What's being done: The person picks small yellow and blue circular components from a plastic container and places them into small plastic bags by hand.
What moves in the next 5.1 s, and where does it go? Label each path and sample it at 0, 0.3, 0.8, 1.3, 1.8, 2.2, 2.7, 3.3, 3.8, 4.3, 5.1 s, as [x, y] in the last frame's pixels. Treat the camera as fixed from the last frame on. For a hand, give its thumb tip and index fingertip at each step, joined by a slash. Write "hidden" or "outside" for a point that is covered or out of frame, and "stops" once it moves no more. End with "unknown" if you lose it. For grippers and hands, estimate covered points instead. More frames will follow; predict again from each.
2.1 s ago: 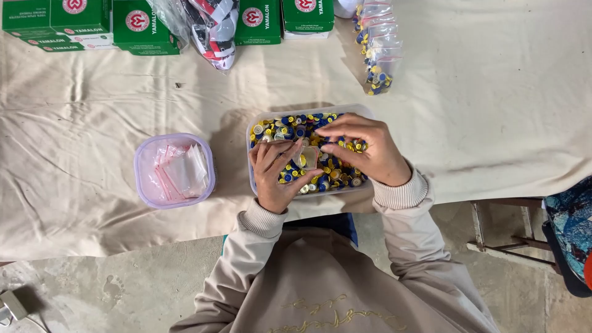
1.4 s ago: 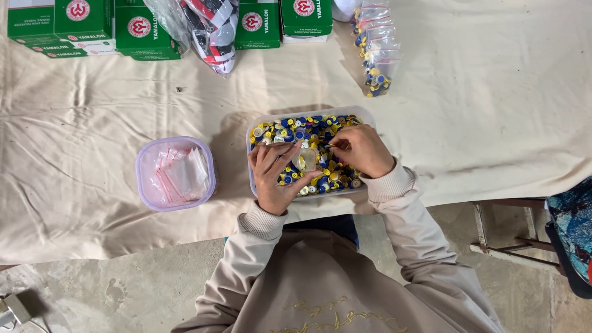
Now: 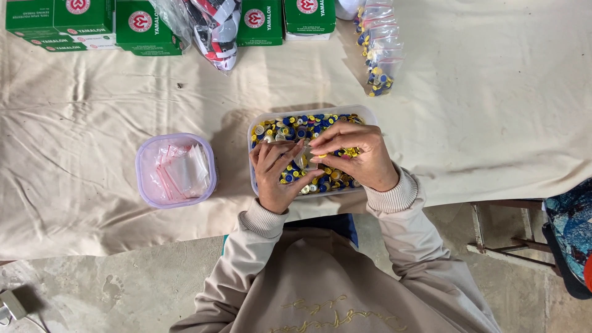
blue button: hidden hidden hidden [330, 137] [324, 148] [321, 155] [321, 156] hidden hidden hidden hidden
blue and white button: hidden hidden hidden hidden hidden hidden hidden hidden hidden [339, 131] [323, 151]
right hand: [311, 157]/[310, 151] [323, 151]/[319, 128] [333, 145]/[331, 132] [331, 140]/[330, 133] [323, 154]/[321, 144] [319, 159]/[317, 149] [317, 156]/[312, 151] [338, 124]/[329, 117] [333, 136]/[329, 127] [339, 138]/[338, 125] [314, 160]/[314, 145]

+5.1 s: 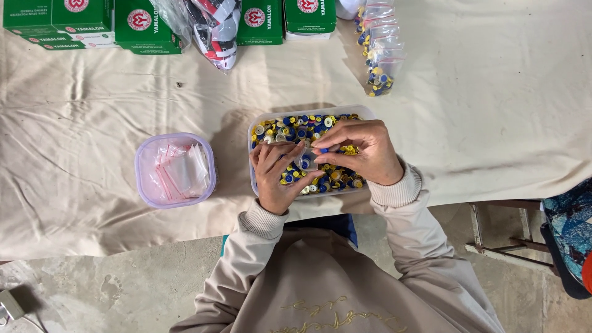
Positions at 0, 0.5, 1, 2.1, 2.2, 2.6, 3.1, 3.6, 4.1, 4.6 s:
yellow button: hidden hidden hidden [330, 141] [320, 152] [315, 155] [318, 151] hidden hidden hidden
right hand: [315, 160]/[315, 145] [306, 162]/[307, 147] [336, 122]/[334, 118] [330, 142]/[330, 135] [319, 149]/[320, 144] [311, 158]/[313, 150] [319, 151]/[317, 146] [323, 146]/[323, 136] [362, 119]/[365, 111] [375, 122]/[375, 120]

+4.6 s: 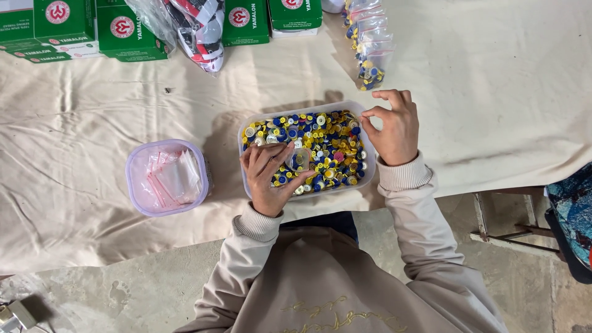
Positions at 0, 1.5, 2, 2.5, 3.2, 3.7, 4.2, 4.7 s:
blue and white button: hidden hidden [347, 120] [316, 149] [304, 154] [306, 155] [308, 154] hidden
right hand: [366, 116]/[366, 114] [346, 119]/[351, 117] [348, 120]/[349, 119] [321, 151]/[319, 145] [308, 152]/[306, 154] [311, 151]/[307, 153] [309, 153]/[307, 154] [334, 123]/[327, 118]

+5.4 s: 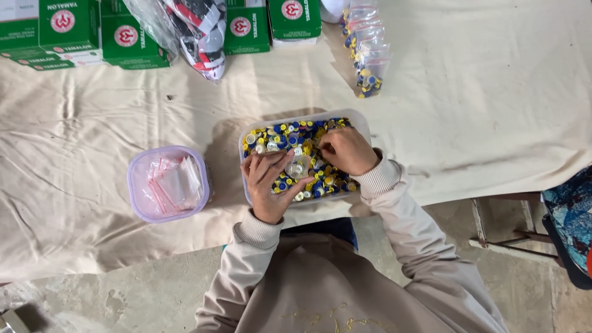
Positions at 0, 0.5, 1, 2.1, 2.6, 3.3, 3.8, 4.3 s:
small clear zip bag of buttons: [298, 166] [298, 167] [298, 168] [310, 159] [315, 164] [315, 150] [318, 160] [394, 92]
pale yellow button: hidden [324, 153] [299, 169] hidden hidden hidden hidden hidden
left hand: [313, 174]/[295, 151] [311, 175]/[294, 152] [312, 174]/[296, 153] [323, 172]/[317, 160] [321, 163]/[321, 159] [309, 146]/[314, 142] [315, 155]/[300, 134] [302, 147]/[293, 127]
right hand: [321, 149]/[321, 149] [329, 157]/[325, 152] [308, 166]/[305, 159] [321, 155]/[318, 137] [325, 149]/[323, 135] [322, 150]/[324, 150] [322, 152]/[324, 154] [405, 84]/[404, 87]

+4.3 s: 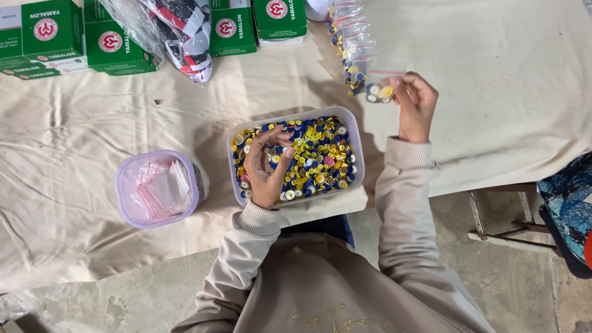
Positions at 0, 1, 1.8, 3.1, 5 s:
small clear zip bag of buttons: [382, 87] [370, 80] [369, 75] [368, 71] [362, 74]
left hand: [290, 146]/[280, 127] [290, 145]/[289, 137] [288, 146]/[290, 141] [283, 154]/[283, 146] [68, 108]/[79, 109]
right hand: [392, 78]/[391, 82] [344, 83]/[393, 55] [343, 73]/[395, 48] [346, 64]/[401, 48] [267, 224]/[254, 227]

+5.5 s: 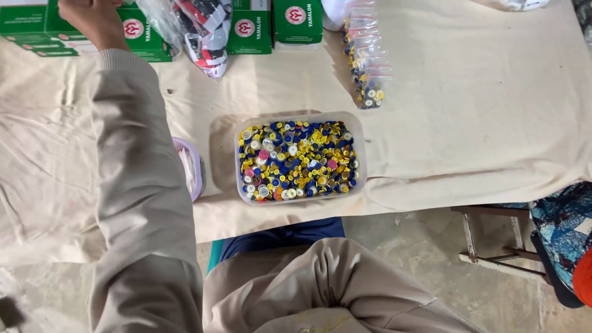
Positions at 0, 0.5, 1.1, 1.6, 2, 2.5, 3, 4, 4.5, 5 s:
empty clear zip bag: [171, 87] [221, 58] [267, 155] [286, 150] [291, 158] [283, 164] [290, 168] [306, 164] [306, 169] [310, 163]
left hand: outside [210, 25]/[209, 44] [274, 135]/[246, 152] [280, 145]/[279, 157] [280, 151]/[275, 163] [270, 165]/[263, 141] [271, 172]/[258, 149] [314, 167]/[314, 146] [297, 158]/[302, 150] [317, 170]/[314, 160]

